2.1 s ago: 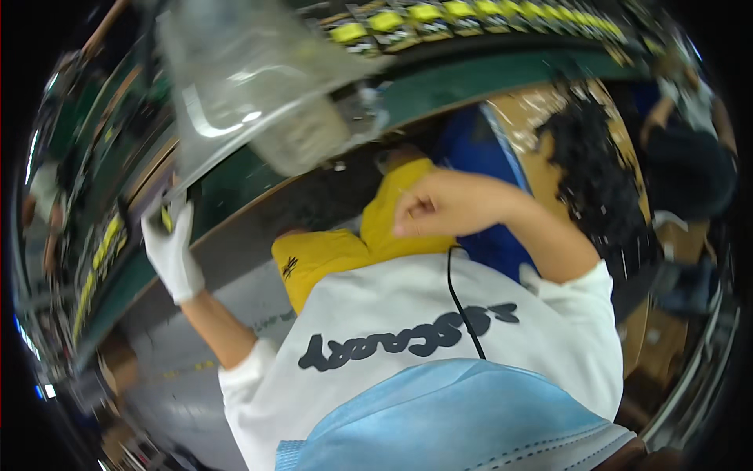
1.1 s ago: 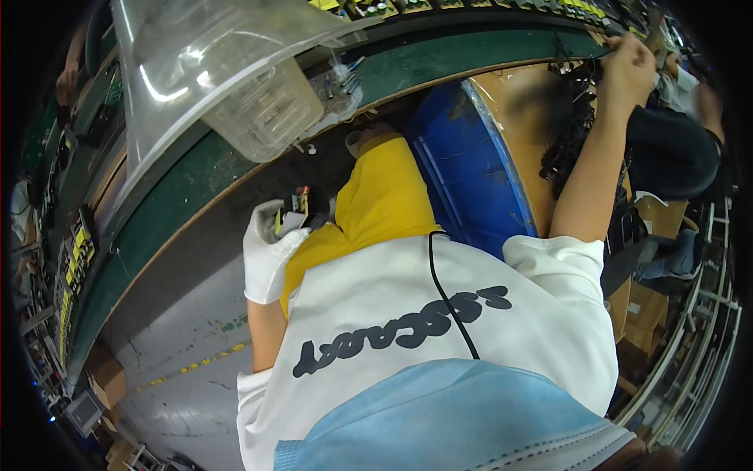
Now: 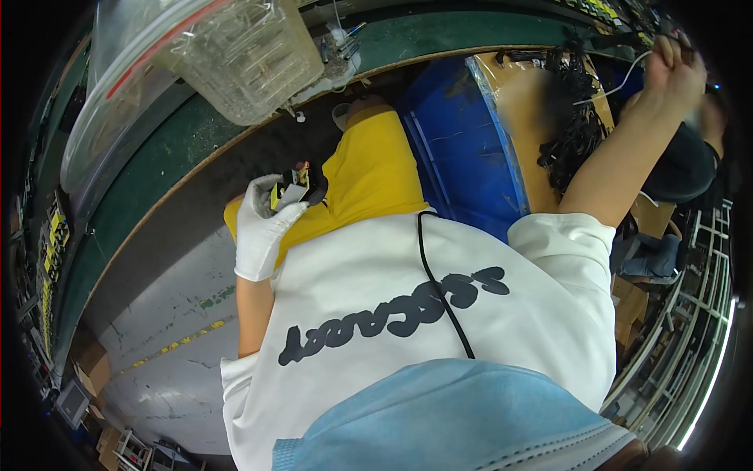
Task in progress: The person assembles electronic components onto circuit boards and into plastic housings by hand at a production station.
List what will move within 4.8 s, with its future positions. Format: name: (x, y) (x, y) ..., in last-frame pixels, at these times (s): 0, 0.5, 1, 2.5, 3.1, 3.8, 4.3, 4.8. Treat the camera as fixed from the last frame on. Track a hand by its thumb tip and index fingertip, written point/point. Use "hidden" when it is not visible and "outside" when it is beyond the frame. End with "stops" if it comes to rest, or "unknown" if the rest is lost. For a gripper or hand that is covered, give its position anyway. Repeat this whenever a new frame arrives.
power adapter circuit board with black plug end: (295, 187) (306, 188) (304, 188) (295, 197) (296, 194) (301, 191) (299, 193) (288, 210)
bundled black cable: (582, 66) (476, 131) (366, 164) (338, 163) (338, 192) (345, 218) (353, 229) (332, 207)
thin solder wire: hidden hidden hidden (375, 135) (367, 169) (357, 130) (364, 125) (356, 121)
left hand: (303, 207)/(281, 180) (311, 209)/(290, 180) (319, 210)/(293, 174) (299, 209)/(274, 152) (323, 225)/(288, 154) (322, 228)/(285, 153) (324, 215)/(283, 154) (307, 205)/(295, 157)

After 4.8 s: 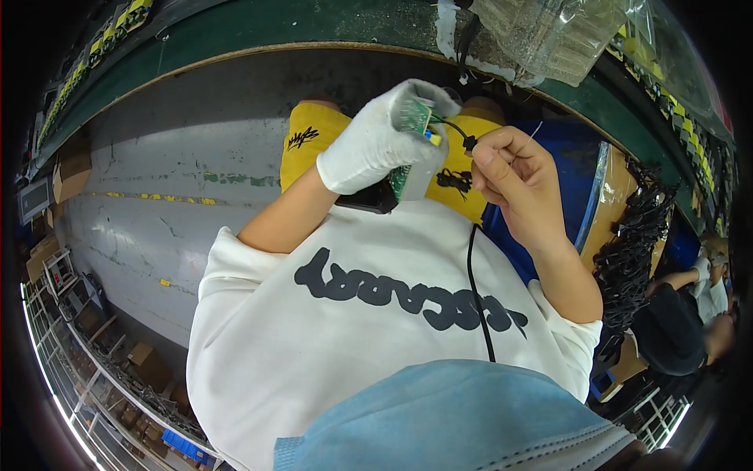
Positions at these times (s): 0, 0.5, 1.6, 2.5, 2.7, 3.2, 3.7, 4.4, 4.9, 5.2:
power adapter circuit board with black plug end: (412, 147) (412, 159) (427, 148) (477, 121) (478, 122) (479, 121) (481, 116) (484, 110) stops
thin solder wire: (535, 131) (537, 130) (488, 140) (539, 109) (537, 106) (540, 103) (542, 107) (542, 100) (538, 96) (567, 116)
left hand: (441, 158)/(448, 109) (454, 148)/(469, 127) (472, 137)/(477, 125) (535, 119)/(517, 108) (535, 119)/(514, 105) (535, 121)/(511, 104) (535, 118)/(516, 111) (538, 115)/(520, 101) (538, 115)/(520, 97) (535, 122)/(516, 106)
right hand: (478, 151)/(473, 155) (477, 148)/(472, 148) (497, 138)/(489, 132) (552, 124)/(552, 118) (547, 122)/(548, 114) (549, 121)/(550, 109) (554, 124)/(557, 112) (552, 116)/(557, 104) (547, 111)/(552, 97) (569, 135)/(574, 126)

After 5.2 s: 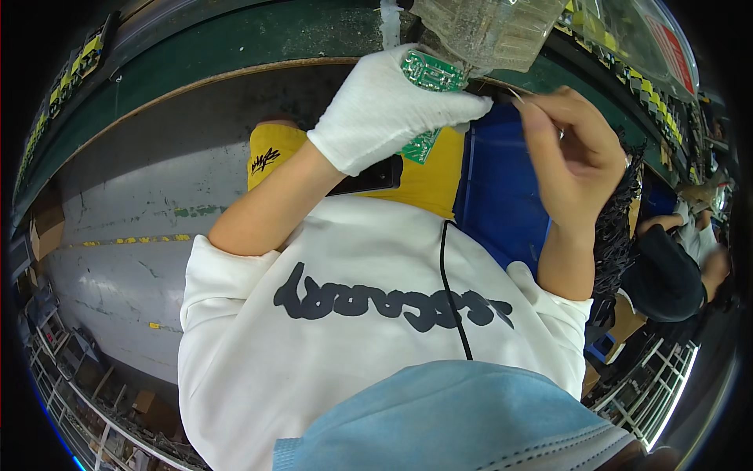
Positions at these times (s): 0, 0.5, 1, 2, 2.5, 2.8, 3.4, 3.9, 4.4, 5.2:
power adapter circuit board with black plug end: (426, 106) (303, 123) hidden hidden hidden hidden hidden hidden hidden hidden
power adapter circuit board with black plug end: hidden hidden hidden (83, 55) (99, 28) (183, 53) (349, 153) (341, 143) (378, 167) (414, 204)
bundled black cable: hidden hidden hidden hidden hidden hidden hidden (622, 154) (685, 177) (442, 146)
thin solder wire: (516, 97) (432, 175) hidden hidden hidden hidden (569, 164) (590, 173) (622, 193) (519, 111)
left hand: (484, 108)/(463, 95) (336, 137)/(335, 91) unknown
right hand: (521, 115)/(525, 105) (437, 170)/(435, 176) (420, 156)/(411, 186) (411, 176)/(407, 185) (411, 185)/(408, 190) (465, 171)/(461, 167) (605, 131)/(614, 132) (633, 131)/(627, 139) (691, 180)/(679, 171) (450, 145)/(445, 150)

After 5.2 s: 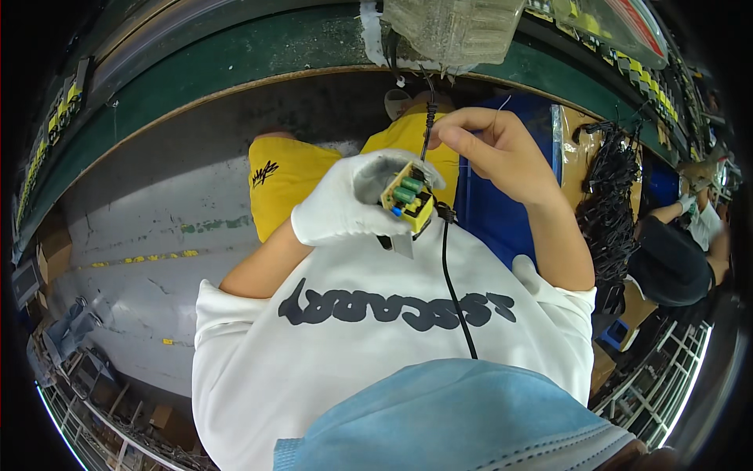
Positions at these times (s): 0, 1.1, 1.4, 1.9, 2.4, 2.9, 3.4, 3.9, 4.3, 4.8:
power adapter circuit board with black plug end: (407, 206) (369, 138) (393, 132) (395, 131) (390, 127) (379, 164) (368, 174) (395, 125) (411, 120) (413, 118)
bundled black cable: (431, 147) (432, 150) (426, 175) (425, 177) (417, 204) (412, 174) (408, 162) hidden hidden hidden
thin solder wire: (504, 105) (496, 145) (493, 158) (491, 151) (492, 135) (474, 129) (474, 124) (478, 92) (462, 91) (460, 88)
left hand: (408, 232)/(428, 170) (376, 160)/(373, 106) (401, 166)/(391, 97) (406, 174)/(391, 100) (404, 161)/(384, 95) (395, 159)/(398, 115) (395, 151)/(418, 142) (444, 103)/(437, 106) (460, 104)/(451, 109) (460, 109)/(445, 110)
right hand: (439, 145)/(435, 151) (439, 156)/(437, 146) (430, 169)/(440, 155) (430, 168)/(434, 161) (426, 158)/(423, 170) (428, 149)/(420, 151) (422, 153)/(416, 157) (489, 112)/(479, 109) (476, 108)/(480, 104) (473, 104)/(476, 96)

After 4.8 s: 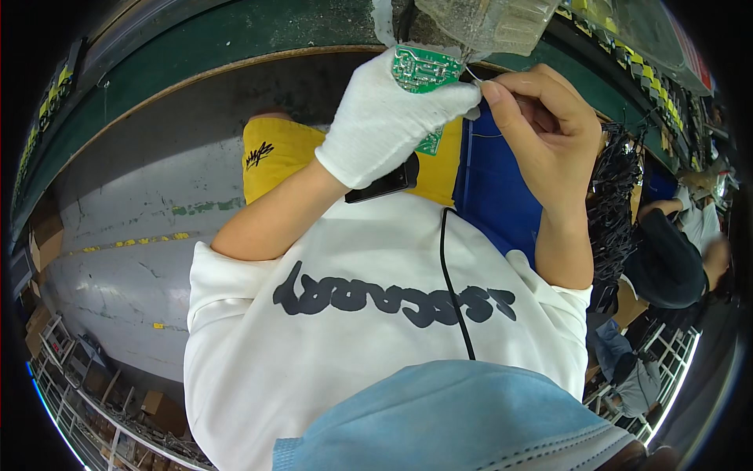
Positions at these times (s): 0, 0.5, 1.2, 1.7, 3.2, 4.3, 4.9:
power adapter circuit board with black plug end: (424, 104) (423, 105) (425, 99) (422, 95) (272, 134) hidden hidden
thin solder wire: (475, 77) (478, 73) (484, 77) (483, 73) (434, 191) hidden (485, 115)
left hand: (475, 98)/(458, 97) (477, 97)/(462, 88) (480, 92)/(466, 87) (479, 87)/(470, 86) (295, 136)/(307, 79) unknown
right hand: (488, 94)/(491, 86) (490, 89)/(487, 78) (504, 92)/(504, 81) (500, 87)/(500, 76) (434, 189)/(433, 188) (432, 146)/(421, 180) (429, 145)/(427, 159)

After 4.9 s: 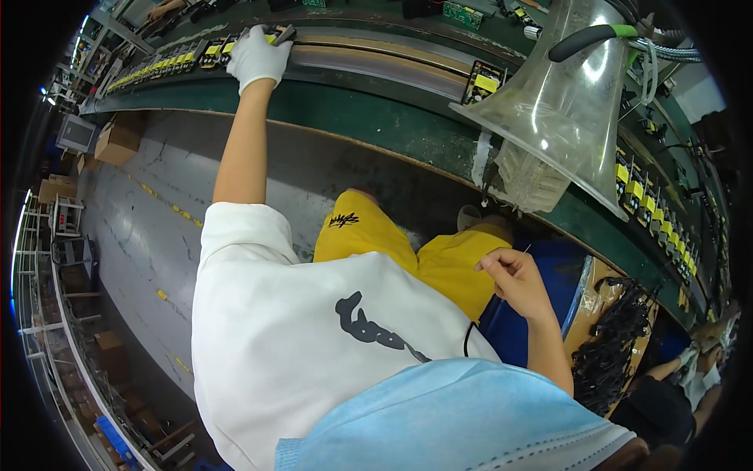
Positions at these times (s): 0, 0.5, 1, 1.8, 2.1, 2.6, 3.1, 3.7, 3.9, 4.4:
power adapter circuit board with black plug end: (268, 40) (408, 151) (466, 265) (452, 250) (446, 246) (472, 240) (473, 242) (474, 242) (474, 242) (470, 236)
bundled black cable: hidden hidden hidden (656, 293) (661, 294) (494, 256) (489, 269) (490, 272) (491, 276) (475, 276)
thin solder wire: (526, 250) hidden hidden (626, 311) (608, 334) (548, 277) (544, 275) (543, 270) (543, 269) (549, 248)
left hand: (286, 44)/(260, 30) (403, 175)/(397, 134) (447, 284)/(463, 235) (441, 251)/(461, 218) (445, 253)/(461, 220) (473, 263)/(480, 215) (472, 274)/(480, 217) (472, 275)/(481, 216) (471, 277)/(480, 217) (472, 265)/(478, 211)
right hand: (484, 259)/(479, 270) (476, 291)/(480, 259) (492, 298)/(505, 265) (677, 282)/(676, 280) (661, 302)/(664, 292) (500, 267)/(501, 261) (498, 269)/(501, 263) (495, 270)/(498, 265) (498, 272)/(499, 269) (501, 253)/(493, 260)

